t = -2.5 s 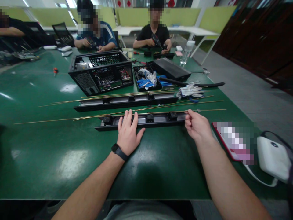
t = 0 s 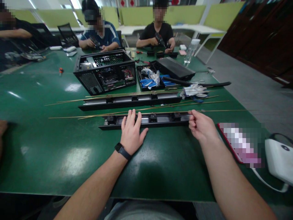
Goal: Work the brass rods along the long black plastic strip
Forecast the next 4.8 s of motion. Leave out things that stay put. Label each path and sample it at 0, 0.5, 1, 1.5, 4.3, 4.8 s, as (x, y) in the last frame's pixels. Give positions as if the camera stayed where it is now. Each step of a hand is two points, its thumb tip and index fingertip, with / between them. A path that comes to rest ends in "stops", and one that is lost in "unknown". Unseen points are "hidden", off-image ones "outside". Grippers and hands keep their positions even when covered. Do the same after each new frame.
long thin brass rod: (152, 113) (154, 113) (152, 113) (154, 113) hidden (171, 113)

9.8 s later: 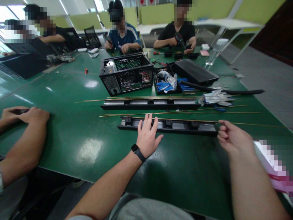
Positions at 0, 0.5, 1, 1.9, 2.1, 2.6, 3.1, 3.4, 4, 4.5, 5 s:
long thin brass rod: (187, 120) (188, 120) (189, 119) (191, 119) (190, 119) (188, 119) (184, 118) (182, 118) (181, 119) (180, 118) (177, 118)
right hand: (221, 122)/(221, 121) (213, 119)/(213, 121) (209, 118)/(211, 121) (208, 119)/(208, 120) (211, 119)/(210, 120) (204, 118)/(207, 121) (203, 117)/(206, 121) (208, 117)/(209, 120) (204, 120)/(204, 121) (205, 118)/(207, 121) (203, 117)/(206, 121)

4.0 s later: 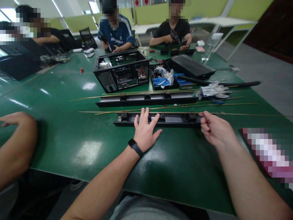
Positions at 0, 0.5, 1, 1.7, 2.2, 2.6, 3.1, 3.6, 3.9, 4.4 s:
long thin brass rod: (179, 113) (178, 112) (174, 113) (172, 113) (170, 113) (167, 113) (160, 113) (155, 113) (151, 114) (151, 113)
right hand: (202, 113)/(202, 114) (203, 111)/(205, 113) (201, 111)/(204, 114) (201, 108)/(205, 113) (202, 108)/(206, 113) (201, 109)/(205, 113) (199, 109)/(203, 114) stops

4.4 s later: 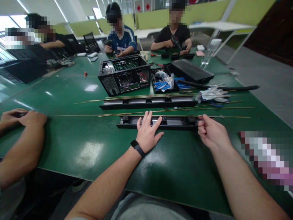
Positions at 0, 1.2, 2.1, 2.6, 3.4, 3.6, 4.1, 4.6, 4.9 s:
long thin brass rod: (152, 116) (143, 115) (137, 115) (137, 115) (133, 115) (131, 115) stops

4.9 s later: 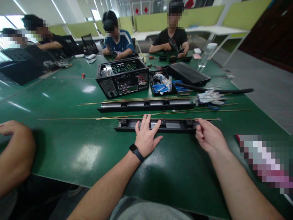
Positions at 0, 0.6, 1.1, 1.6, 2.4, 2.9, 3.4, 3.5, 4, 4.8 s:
long thin brass rod: (128, 119) (130, 118) (130, 118) (131, 119) (140, 118) (145, 118) (147, 117) (149, 117) stops
right hand: (194, 115)/(197, 120) (194, 115)/(198, 120) (195, 114)/(197, 119) (198, 115)/(200, 119) (203, 116)/(204, 119) (203, 115)/(204, 119) (204, 117)/(204, 119) (206, 118)/(206, 119) (208, 119)/(207, 119) (206, 117)/(207, 118)

